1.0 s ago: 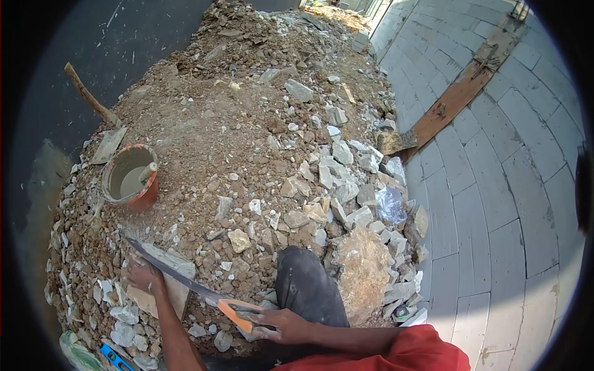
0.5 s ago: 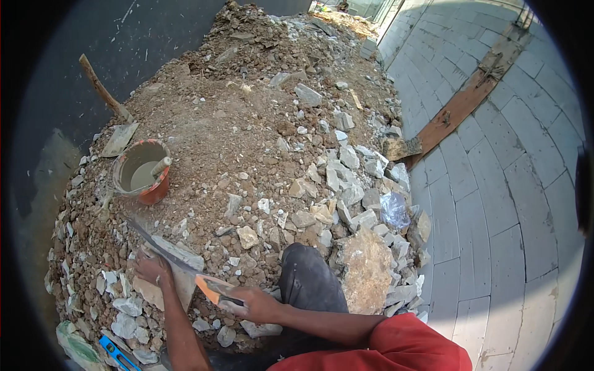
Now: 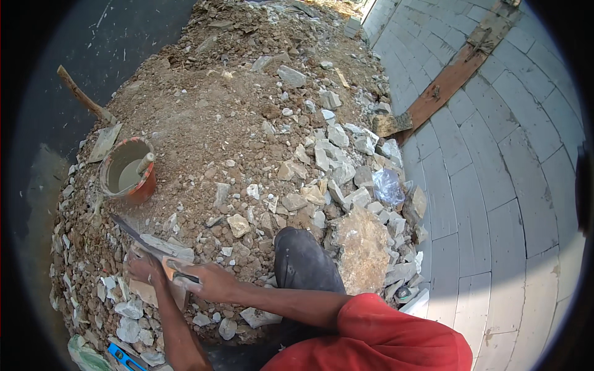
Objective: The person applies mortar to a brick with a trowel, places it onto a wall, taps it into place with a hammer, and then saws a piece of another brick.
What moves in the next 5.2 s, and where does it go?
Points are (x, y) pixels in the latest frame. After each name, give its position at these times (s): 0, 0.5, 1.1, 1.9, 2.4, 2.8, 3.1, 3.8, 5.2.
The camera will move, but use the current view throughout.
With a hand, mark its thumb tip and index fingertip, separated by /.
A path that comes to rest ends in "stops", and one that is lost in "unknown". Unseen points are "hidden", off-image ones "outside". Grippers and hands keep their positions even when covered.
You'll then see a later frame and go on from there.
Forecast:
hand saw with orange handle: (157, 253) (149, 255) (199, 285) (155, 261) (180, 275) (176, 260) (175, 259) (181, 271) (186, 278)
right hand: (199, 290)/(193, 274) (182, 293)/(176, 272) (241, 325)/(228, 305) (206, 296)/(198, 278) (233, 308)/(226, 291) (228, 301)/(222, 285) (226, 303)/(216, 284) (232, 309)/(226, 293) (234, 315)/(225, 296)

